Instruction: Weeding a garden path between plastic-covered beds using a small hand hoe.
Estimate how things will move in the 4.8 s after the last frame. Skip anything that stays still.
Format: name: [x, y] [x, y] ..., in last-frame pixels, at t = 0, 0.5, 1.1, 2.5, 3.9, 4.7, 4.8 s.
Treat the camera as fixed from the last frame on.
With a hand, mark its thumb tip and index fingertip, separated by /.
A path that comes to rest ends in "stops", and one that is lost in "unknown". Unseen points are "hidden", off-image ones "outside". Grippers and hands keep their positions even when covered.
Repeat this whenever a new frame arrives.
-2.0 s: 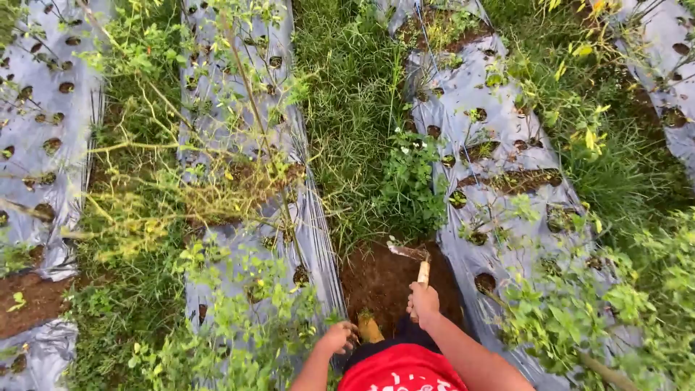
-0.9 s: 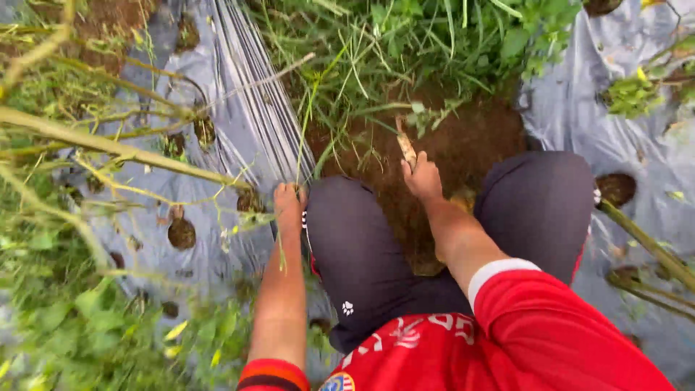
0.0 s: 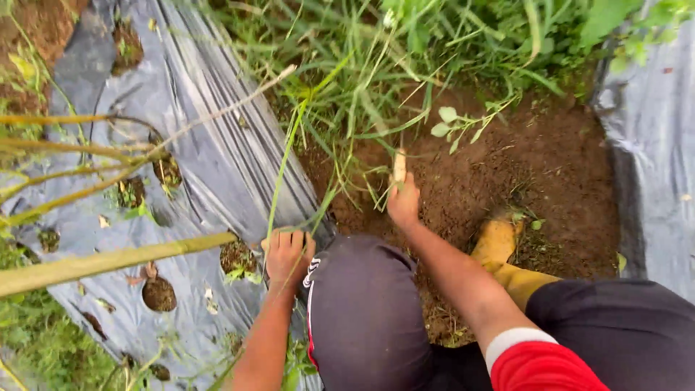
small hand hoe with wooden handle: [400, 166] [409, 158] [421, 140] [384, 172] [393, 170] [419, 187] [420, 181]
right hand: [395, 184]/[399, 181] [404, 177]/[417, 168] [411, 157]/[419, 159] [378, 182]/[377, 185] [383, 181]/[389, 181] [411, 199]/[416, 201] [413, 193]/[422, 197]

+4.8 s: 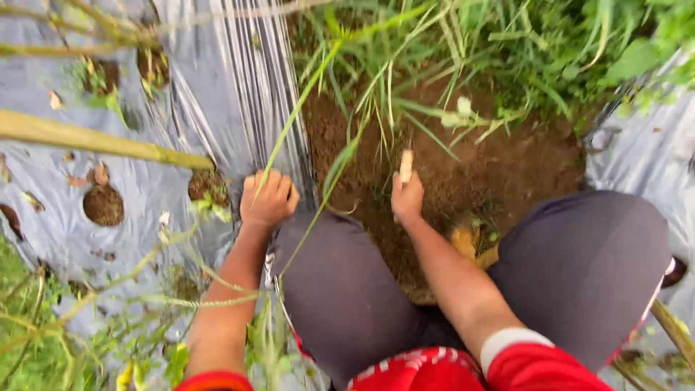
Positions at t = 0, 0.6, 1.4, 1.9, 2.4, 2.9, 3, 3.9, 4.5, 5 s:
small hand hoe with wooden handle: [406, 165] [402, 146] [362, 147] [352, 147] [357, 155] [365, 120] [371, 157] [403, 114] [379, 125] [374, 108]
tall grass clump with seed head: [378, 98] [378, 98] [378, 98] [378, 98] [378, 98] [378, 98] [378, 98] [378, 98] [378, 98] [363, 86]
right hand: [397, 174]/[403, 181] [386, 160]/[388, 166] [353, 153]/[355, 164] [342, 157]/[345, 167] [351, 164]/[352, 168] [352, 129]/[362, 128] [357, 166]/[373, 164] [381, 121]/[384, 127] [364, 130]/[364, 137] [367, 110]/[372, 128]

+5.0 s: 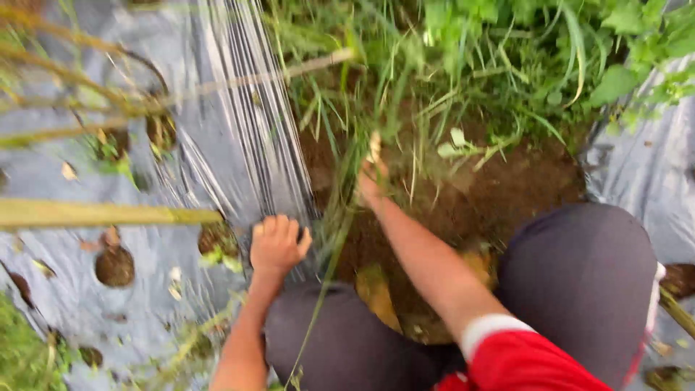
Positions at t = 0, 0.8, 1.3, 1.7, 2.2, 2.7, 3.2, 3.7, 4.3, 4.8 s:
small hand hoe with wooden handle: [375, 147] [378, 155] [396, 196] [385, 209] [396, 101] [449, 189] [440, 192] [476, 365] [416, 197] [476, 243]
tall grass clump with seed head: [371, 141] [385, 156] [399, 172] [399, 139] [432, 160] [441, 229] [430, 222] [453, 351] [435, 332] [431, 316]
left hand: [305, 228]/[291, 234] [306, 226]/[291, 232] [307, 227]/[290, 233] [306, 225]/[290, 231] [307, 225]/[292, 230] [301, 219]/[291, 227] [310, 225]/[294, 229] [377, 256]/[369, 255] [459, 311]/[446, 305] [437, 285]/[415, 278]
right hand: [368, 149]/[375, 166] [371, 178]/[371, 185] [389, 207]/[389, 209] [379, 220]/[383, 230] [390, 111]/[387, 118] [435, 204]/[437, 202] [431, 200]/[431, 209] [469, 375]/[472, 382] [410, 208]/[415, 194] [480, 254]/[493, 259]

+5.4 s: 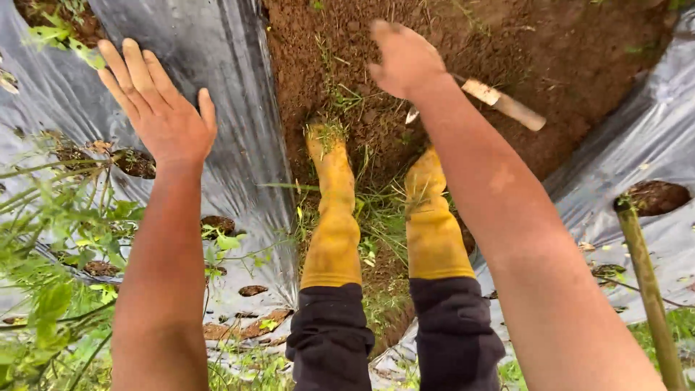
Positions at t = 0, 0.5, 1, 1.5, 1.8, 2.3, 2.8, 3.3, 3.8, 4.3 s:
left hand: [209, 75]/[148, 53] [209, 88]/[139, 48] [206, 91]/[146, 52] [202, 96]/[143, 58] stops
right hand: [371, 71]/[373, 37] [271, 48]/outside [256, 54]/[255, 9] [256, 31]/[260, 20] [267, 33]/[269, 27] [283, 41]/[288, 38] [263, 27]/[265, 29] [282, 48]/[279, 54] [255, 37]/[259, 43] [265, 34]/[268, 37]

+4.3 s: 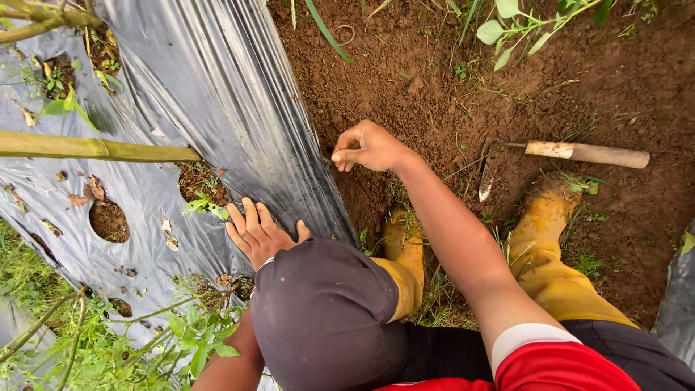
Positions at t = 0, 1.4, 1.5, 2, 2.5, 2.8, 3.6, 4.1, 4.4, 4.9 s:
small hand hoe with wooden handle: [549, 150] [549, 150] [549, 150] [549, 150] [545, 148] [565, 100] [552, 106] [541, 149] [547, 90] [536, 33]
left hand: [298, 220]/[260, 201] [276, 216]/[260, 197] [281, 212]/[261, 197] [281, 219]/[264, 200] [286, 177]/[274, 183] [539, 371]/[532, 341] [482, 301]/[458, 259] [483, 321]/[477, 258] [483, 301]/[477, 234] [492, 314]/[463, 286]
right hand: [335, 160]/[338, 161] [311, 163]/[314, 162] [311, 162]/[315, 163] [476, 146]/[479, 128] [565, 171]/[575, 147] [563, 137]/[571, 136] [537, 141]/[548, 129] [534, 178]/[543, 171] [528, 124]/[540, 114] [511, 60]/[522, 49]

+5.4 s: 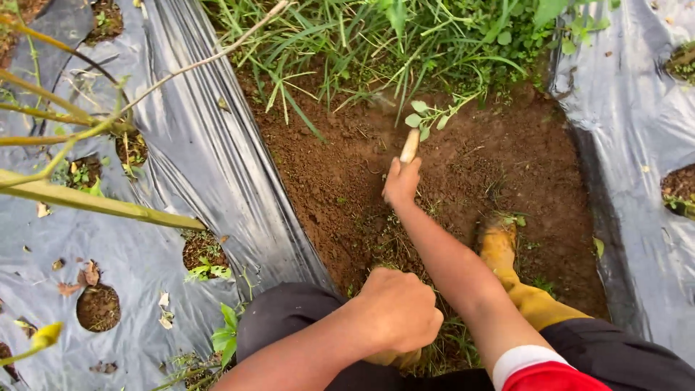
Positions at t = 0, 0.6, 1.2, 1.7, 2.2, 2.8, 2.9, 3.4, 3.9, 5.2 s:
small hand hoe with wooden handle: [410, 146] [415, 133] [410, 117] [389, 107] [388, 113] [395, 116] [390, 100] [412, 138] [409, 132] hidden
left hand: [434, 309]/[405, 327] [373, 282]/[381, 295] [415, 282]/[394, 254] [420, 274]/[393, 258] [421, 270]/[394, 254] [420, 266]/[394, 253] [419, 265]/[392, 251] [422, 267]/[395, 251] [408, 264]/[388, 237] [446, 309]/[421, 271]
right hand: [397, 160]/[403, 161] [402, 146]/[407, 148] [398, 126]/[405, 128] [379, 122]/[382, 125] [378, 132]/[384, 131] [387, 135]/[391, 138] [384, 122]/[393, 117] [399, 151]/[407, 154] [393, 148]/[405, 149] [436, 200]/[428, 207]

